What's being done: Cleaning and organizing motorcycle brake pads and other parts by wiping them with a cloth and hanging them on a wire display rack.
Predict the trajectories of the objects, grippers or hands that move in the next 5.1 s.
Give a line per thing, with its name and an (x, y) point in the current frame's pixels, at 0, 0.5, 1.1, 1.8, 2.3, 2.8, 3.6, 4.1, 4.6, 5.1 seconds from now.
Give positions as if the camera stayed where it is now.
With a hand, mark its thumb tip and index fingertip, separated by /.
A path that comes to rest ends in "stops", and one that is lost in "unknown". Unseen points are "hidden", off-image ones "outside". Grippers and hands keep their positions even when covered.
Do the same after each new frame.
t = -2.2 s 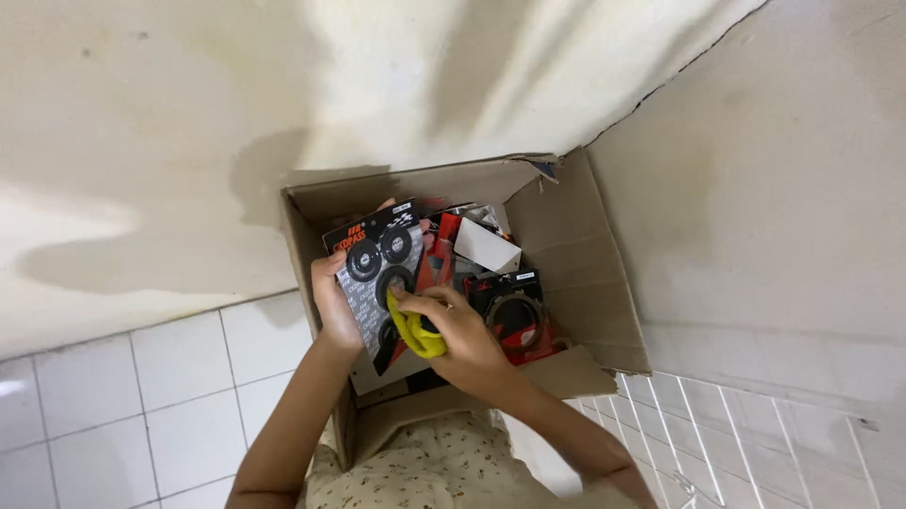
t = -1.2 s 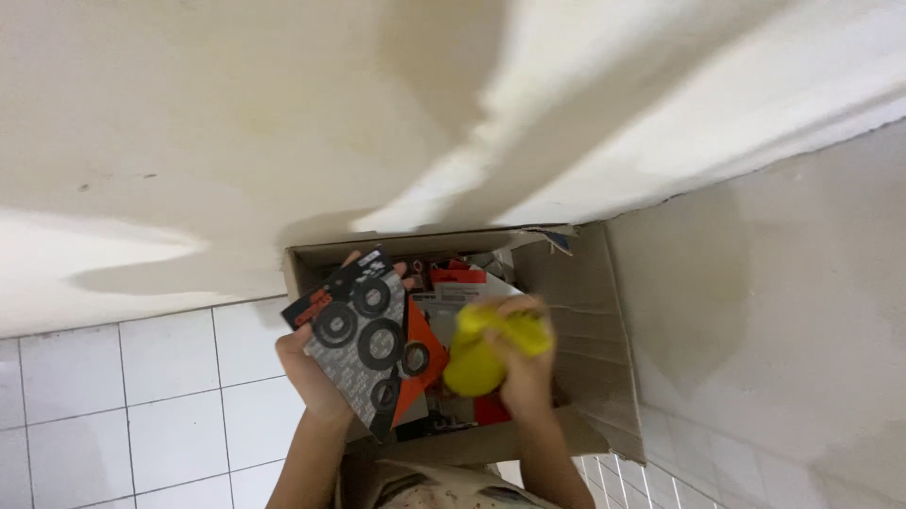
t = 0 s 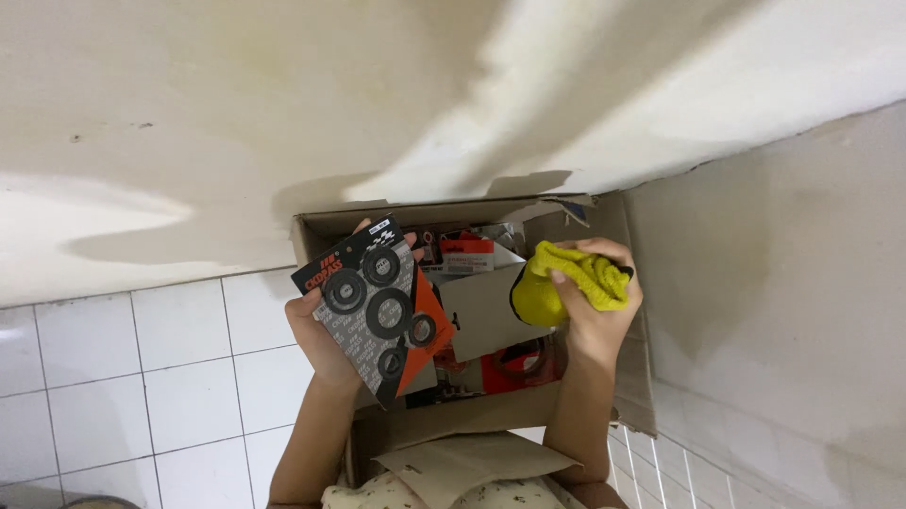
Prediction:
black and orange oil seal pack: (377, 308) (383, 311) (399, 306) (409, 308) (405, 304) (403, 304) (413, 307) (417, 318) (423, 328) (424, 322)
yellow cloth: (566, 283) (554, 302) (435, 337) (438, 333) (435, 339) (438, 333) (456, 304) (477, 302) (468, 308) (461, 338)
left hand: (324, 279)/(375, 222) (337, 283)/(387, 224) (359, 275)/(414, 230) (371, 273)/(425, 233) (360, 267)/(427, 230) (343, 259)/(425, 226) (360, 259)/(432, 235) (369, 272)/(425, 276) (399, 280)/(441, 272) (412, 291)/(438, 300)
right hand: (556, 270)/(585, 248) (532, 293)/(556, 270) (419, 338)/(424, 318) (418, 334)/(429, 313) (415, 340)/(427, 319) (418, 335)/(429, 316) (445, 303)/(446, 281) (453, 298)/(469, 282) (447, 300)/(460, 286) (437, 323)/(451, 311)

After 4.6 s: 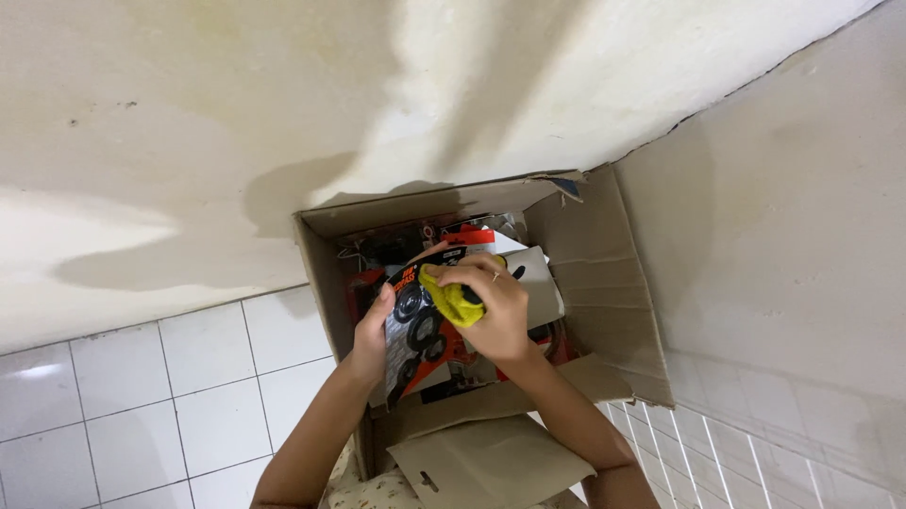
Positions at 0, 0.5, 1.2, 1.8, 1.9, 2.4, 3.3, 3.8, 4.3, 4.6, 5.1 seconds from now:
black and orange oil seal pack: (416, 325) (422, 321) (403, 295) (380, 295) (398, 295) (388, 296) (397, 293) (390, 294) (392, 291) (399, 286) (395, 296)
yellow cloth: (453, 298) (449, 328) (419, 352) (430, 327) (429, 328) (432, 326) (434, 317) (505, 338) (572, 359) (578, 329) (561, 265)
red Yamaha brake pad pack: (490, 462) (490, 462) (490, 462) (490, 462) (490, 462) (490, 462) (490, 462) (490, 462) (444, 424) (485, 388) (507, 280)
left hand: (385, 281)/(428, 268) (405, 292)/(433, 297) (352, 268)/(419, 227) (307, 266)/(387, 211) (326, 263)/(401, 215) (307, 269)/(391, 213) (330, 248)/(404, 213) (311, 245)/(393, 210) (316, 243)/(393, 210) (324, 241)/(401, 210) (311, 262)/(391, 215)
right hand: (432, 293)/(441, 277) (424, 317)/(435, 303) (402, 349)/(404, 333) (429, 325)/(419, 307) (417, 325)/(417, 310) (415, 327)/(421, 310) (423, 320)/(421, 296) unknown

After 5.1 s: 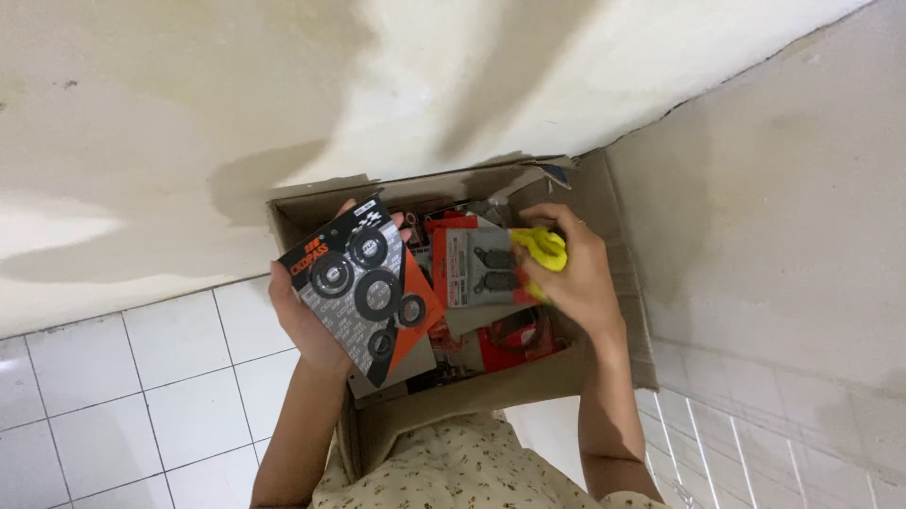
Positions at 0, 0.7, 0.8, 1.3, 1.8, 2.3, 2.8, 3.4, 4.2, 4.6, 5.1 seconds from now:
black and orange oil seal pack: (365, 290) (352, 284) (341, 275) (340, 217) (365, 301) (362, 290) (360, 285) (368, 283) (361, 289) (372, 298) (365, 298)
yellow cloth: (539, 253) (381, 324) (371, 314) (365, 293) (400, 319) (381, 321) (384, 349) (405, 374) (393, 371) (394, 317) (386, 328)
left hand: (269, 256)/(359, 201) (276, 248)/(370, 199) (281, 243)/(370, 204) (268, 220)/(344, 200) (282, 254)/(384, 203) (276, 246)/(380, 203) (273, 256)/(369, 200) (257, 269)/(360, 188) (250, 265)/(363, 190) (278, 246)/(391, 205) (278, 259)/(383, 206)
right hand: (521, 254)/(524, 220) (388, 358)/(382, 307) (385, 366)/(376, 314) (393, 352)/(391, 297) (401, 364)/(395, 302) (379, 362)/(378, 310) (380, 379)/(365, 329) (401, 399)/(392, 368) (386, 396)/(387, 352) (393, 344)/(396, 300) (386, 358)/(385, 303)

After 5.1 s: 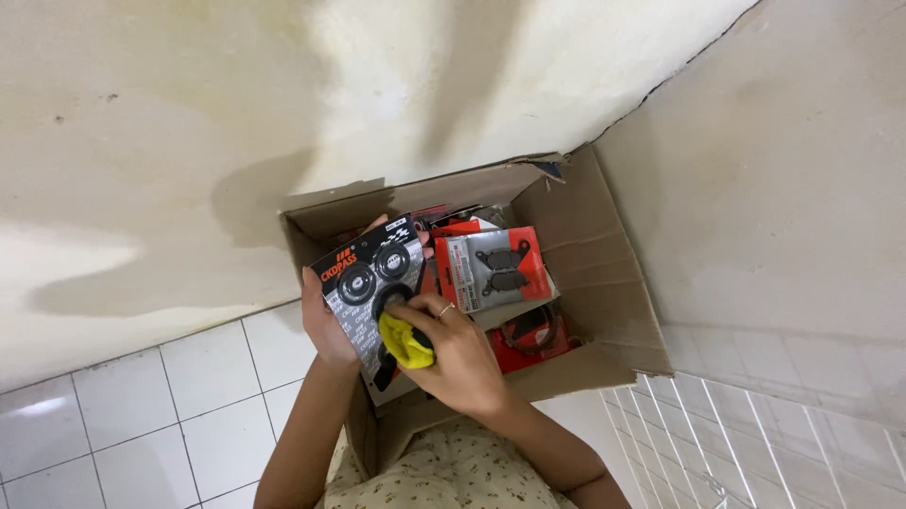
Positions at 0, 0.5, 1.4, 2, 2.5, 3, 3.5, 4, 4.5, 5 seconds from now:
black and orange oil seal pack: (377, 294) (376, 294) (390, 313) (424, 310) (435, 340) (445, 359) (423, 387) hidden hidden hidden
yellow cloth: (405, 338) (407, 338) (521, 298) (504, 335) (504, 335) (504, 335) (504, 335) (504, 335) hidden hidden
red Yamaha brake pad pack: (494, 269) (494, 269) (494, 269) (494, 269) (514, 279) (630, 326) (539, 348) outside hidden hidden
left hand: (299, 265)/(386, 216) (301, 259)/(385, 217) (385, 261)/(417, 250) (429, 317)/(417, 297) (441, 335)/(433, 311) (462, 328)/(458, 299) (484, 321)/(493, 291) (765, 499)/(799, 436) outside outside
right hand: (403, 354)/(396, 302) (403, 347)/(397, 308) (514, 322)/(513, 275) (505, 220)/(506, 198) (528, 282)/(527, 273) (634, 344)/(641, 347) (589, 442)/(576, 435) unknown

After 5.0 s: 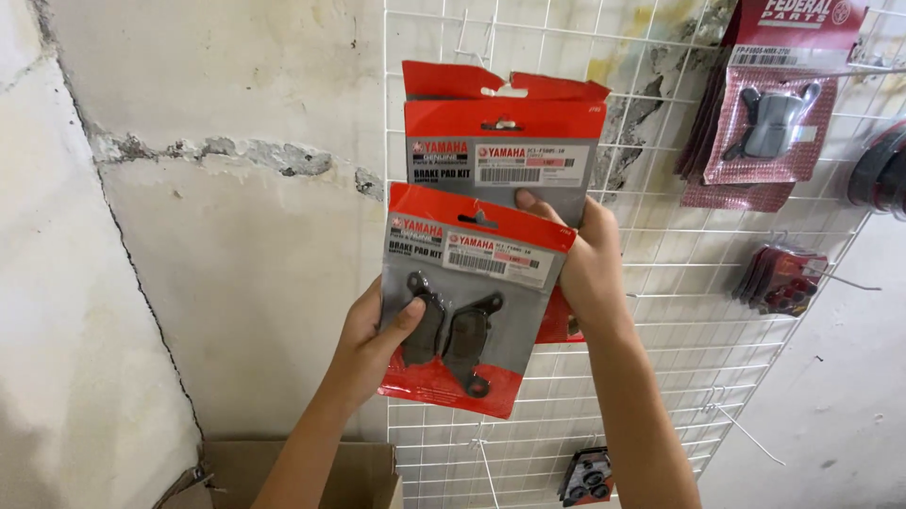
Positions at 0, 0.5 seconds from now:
red Yamaha brake pad pack: (464, 300) (430, 266)
bunch of red Yamaha brake pad packs: (503, 163) (512, 145)
left hand: (418, 301)/(428, 282) (405, 273)/(418, 273)
right hand: (527, 200)/(522, 201) (519, 188)/(529, 145)

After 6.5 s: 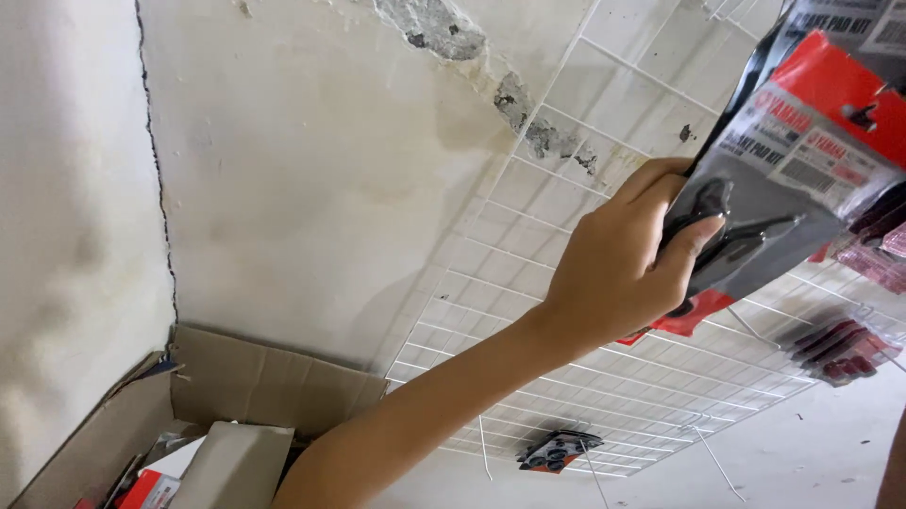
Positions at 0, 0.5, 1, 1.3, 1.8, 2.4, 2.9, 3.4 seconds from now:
red Yamaha brake pad pack: (772, 191) (798, 216) (834, 217) (803, 205) (709, 165) (711, 172) (815, 196) outside
bunch of red Yamaha brake pad packs: (835, 28) (869, 43) outside outside outside outside outside hidden
left hand: (716, 223)/(707, 194) (743, 242)/(721, 221) (742, 224)/(745, 161) (754, 181)/(730, 155) (697, 134)/(664, 130) (682, 168)/(674, 114) (772, 229)/(747, 173) outside

